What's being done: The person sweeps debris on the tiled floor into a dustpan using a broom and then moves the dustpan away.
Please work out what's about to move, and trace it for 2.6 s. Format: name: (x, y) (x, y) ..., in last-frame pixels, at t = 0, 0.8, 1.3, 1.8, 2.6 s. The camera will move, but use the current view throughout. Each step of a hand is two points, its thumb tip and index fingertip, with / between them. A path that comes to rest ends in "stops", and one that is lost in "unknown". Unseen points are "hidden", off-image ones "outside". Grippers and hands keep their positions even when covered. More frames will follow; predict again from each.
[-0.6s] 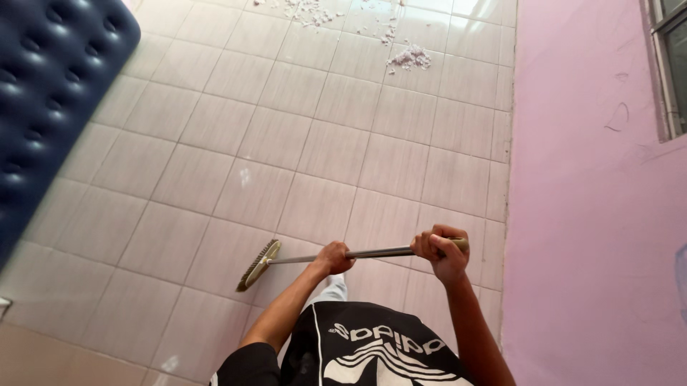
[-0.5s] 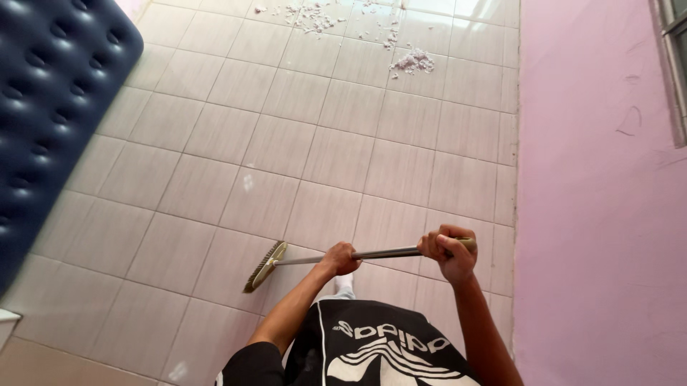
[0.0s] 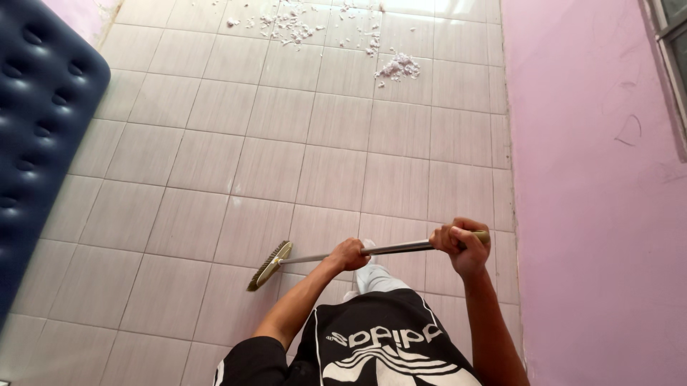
broom with metal handle: (367, 251) (364, 160) (352, 122) (338, 92) (351, 51)
left hand: (367, 256)/(359, 259) (365, 178)/(359, 183) (355, 144)/(347, 148) (344, 122)/(338, 124) (357, 82)/(357, 83)
right hand: (457, 229)/(463, 244) (450, 116)/(456, 128) (426, 78)/(430, 89) (388, 48)/(390, 58) (364, 12)/(363, 19)

